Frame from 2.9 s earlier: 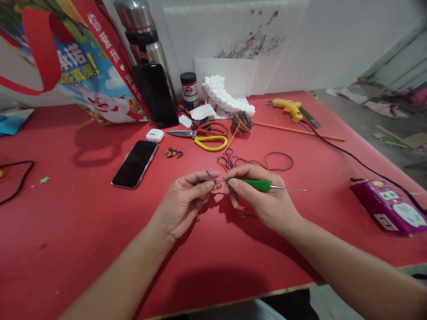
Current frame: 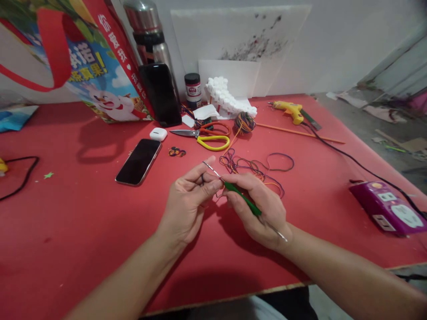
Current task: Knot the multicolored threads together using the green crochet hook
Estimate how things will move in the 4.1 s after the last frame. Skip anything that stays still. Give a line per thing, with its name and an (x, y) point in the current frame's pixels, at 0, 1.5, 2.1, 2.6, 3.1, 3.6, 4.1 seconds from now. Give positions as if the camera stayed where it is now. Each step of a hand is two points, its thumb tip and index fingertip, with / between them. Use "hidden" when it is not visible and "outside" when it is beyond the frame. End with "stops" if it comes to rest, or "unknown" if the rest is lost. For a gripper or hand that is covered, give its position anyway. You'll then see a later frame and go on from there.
green crochet hook: (246, 200) (272, 183) (259, 188) (256, 196) (272, 184) (259, 184) (251, 196)
multicolored thread: (220, 180) (220, 195) (217, 178) (214, 183) (217, 190) (218, 181) (218, 183)
left hand: (229, 182)/(218, 160) (222, 199)/(233, 175) (225, 178)/(214, 155) (220, 184)/(217, 162) (218, 194)/(226, 175) (224, 181)/(218, 160) (225, 182)/(220, 163)
right hand: (227, 196)/(217, 181) (258, 187)/(244, 184) (239, 180)/(230, 176) (235, 193)/(222, 185) (254, 184)/(244, 185) (242, 176)/(232, 175) (232, 193)/(220, 182)

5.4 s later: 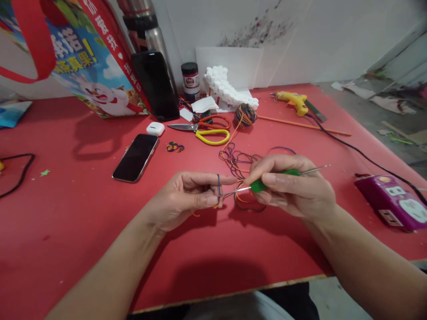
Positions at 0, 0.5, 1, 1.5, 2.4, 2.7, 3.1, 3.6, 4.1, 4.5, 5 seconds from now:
green crochet hook: (276, 178) (258, 173) (258, 173) (247, 195) (276, 182) (278, 184) (269, 182) (272, 188) (271, 186) (269, 188) (264, 187)
multicolored thread: (220, 196) (216, 178) (214, 175) (216, 178) (216, 193) (218, 199) (215, 192) (217, 204) (215, 198) (215, 199) (209, 182)
left hand: (227, 202)/(234, 181) (227, 185)/(224, 157) (223, 177)/(218, 156) (227, 172)/(220, 160) (222, 198)/(233, 181) (226, 206)/(236, 189) (226, 198)/(231, 179) (226, 214)/(235, 197) (224, 209)/(231, 188) (221, 208)/(230, 191) (220, 189)/(223, 165)
right hand: (257, 178)/(247, 185) (242, 169)/(236, 170) (241, 168)/(234, 169) (229, 188)/(217, 179) (253, 183)/(242, 186) (249, 186)/(242, 190) (245, 181)/(237, 186) (244, 192)/(240, 199) (246, 188)/(241, 196) (242, 189)/(237, 197) (241, 184)/(232, 184)

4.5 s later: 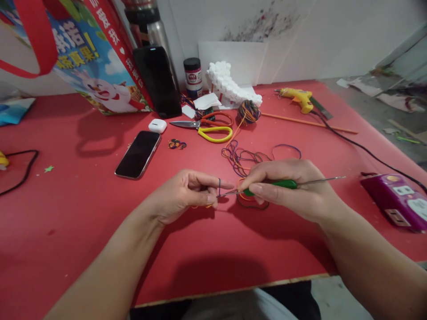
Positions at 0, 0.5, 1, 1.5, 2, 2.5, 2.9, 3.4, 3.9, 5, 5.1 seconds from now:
green crochet hook: (274, 185) (269, 184) (258, 193) (265, 194) (283, 187) (281, 185) (280, 185) (276, 186) (273, 181) (262, 178) (263, 178)
multicolored thread: (218, 196) (213, 179) (211, 174) (212, 178) (219, 203) (216, 196) (216, 194) (216, 195) (216, 194) (220, 177) (217, 176)
left hand: (224, 205)/(233, 188) (224, 186)/(226, 161) (222, 181)/(220, 149) (221, 185)/(226, 156) (219, 214)/(240, 188) (220, 203)/(237, 179) (217, 197)/(234, 175) (218, 201)/(235, 178) (222, 196)/(233, 173) (230, 182)/(229, 155) (227, 181)/(228, 154)
right hand: (245, 186)/(241, 194) (245, 180)/(236, 181) (236, 190)/(220, 184) (241, 189)/(224, 188) (257, 191)/(245, 198) (253, 185)/(243, 190) (253, 185)/(244, 191) (251, 187)/(242, 192) (249, 183)/(241, 187) (239, 177)/(234, 173) (241, 177)/(236, 172)

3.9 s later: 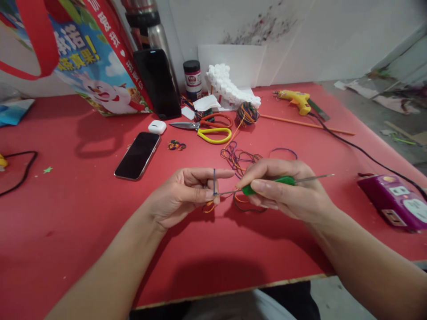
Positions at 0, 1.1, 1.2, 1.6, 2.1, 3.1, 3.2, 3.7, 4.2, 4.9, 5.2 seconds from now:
green crochet hook: (272, 182) (261, 179) (261, 179) (269, 177) (278, 182) (279, 177) (280, 179) (278, 176) (258, 185) (253, 179) (256, 183)
multicolored thread: (216, 195) (219, 178) (216, 177) (210, 178) (215, 185) (219, 191) (218, 191) (220, 194) (217, 178) (214, 172) (213, 174)
left hand: (221, 197)/(232, 174) (229, 183)/(228, 156) (227, 182)/(227, 155) (218, 183)/(226, 152) (217, 192)/(234, 162) (218, 197)/(237, 172) (218, 197)/(237, 172) (223, 199)/(238, 174) (230, 186)/(224, 148) (227, 176)/(216, 140) (225, 177)/(215, 140)
right hand: (248, 184)/(241, 188) (238, 178)/(233, 174) (240, 178)/(235, 173) (247, 177)/(239, 173) (248, 185)/(244, 180) (251, 181)/(247, 182) (251, 182)/(247, 181) (251, 178)/(249, 181) (239, 182)/(232, 176) (240, 176)/(228, 170) (241, 179)/(227, 173)

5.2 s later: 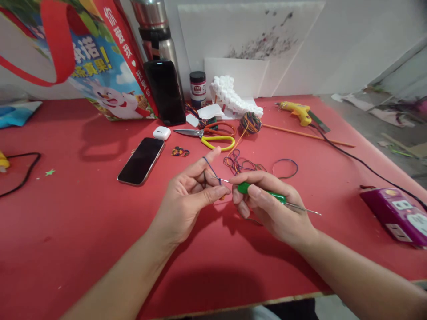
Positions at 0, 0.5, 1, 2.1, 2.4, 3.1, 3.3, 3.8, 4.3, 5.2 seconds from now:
green crochet hook: (264, 194) (266, 196) (262, 209) (269, 201) (266, 206) (274, 198) (270, 203) (268, 213) (275, 191) (266, 197)
multicolored thread: (220, 182) (220, 179) (224, 180) (224, 183) (226, 182) (225, 180) (224, 182) (224, 183) (223, 178) (229, 189)
left hand: (232, 186)/(222, 149) (233, 185)/(220, 148) (235, 185)/(217, 143) (239, 186)/(225, 187) (239, 184)/(226, 182) (235, 185)/(223, 176) (237, 187)/(228, 177) (236, 187)/(232, 171) (234, 189)/(230, 164) (241, 201)/(239, 168)
right hand: (248, 189)/(234, 183) (246, 190)/(236, 185) (239, 199)/(232, 191) (247, 192)/(242, 192) (242, 197)/(238, 189) (250, 191)/(245, 186) (245, 197)/(239, 193) (243, 205)/(233, 202) (252, 183)/(248, 180) (238, 188)/(237, 187)

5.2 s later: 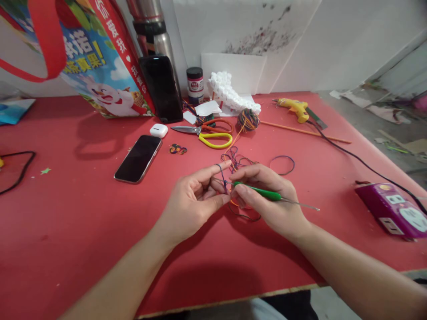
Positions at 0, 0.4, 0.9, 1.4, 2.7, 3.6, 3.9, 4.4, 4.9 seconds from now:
green crochet hook: (262, 193) (261, 187) (261, 179) (263, 180) (280, 180) (277, 178) (277, 189) (247, 215) (253, 217)
multicolored thread: (225, 186) (228, 184) (226, 177) (227, 178) (232, 195) (227, 189) (224, 186) (221, 182) (220, 180)
left hand: (237, 197)/(235, 164) (239, 196)/(234, 164) (231, 185)/(226, 165) (231, 188)/(227, 163) (237, 199)/(240, 168) (235, 195)/(234, 164) (231, 189)/(229, 164) (227, 185)/(224, 166) (222, 182)/(224, 154)
right hand: (234, 185)/(234, 183) (234, 179)/(228, 188) (240, 169)/(238, 185) (240, 174)/(233, 169) (258, 175)/(253, 191) (251, 172)/(251, 186) (243, 181)/(244, 196) (227, 204)/(216, 196) (231, 201)/(223, 196)

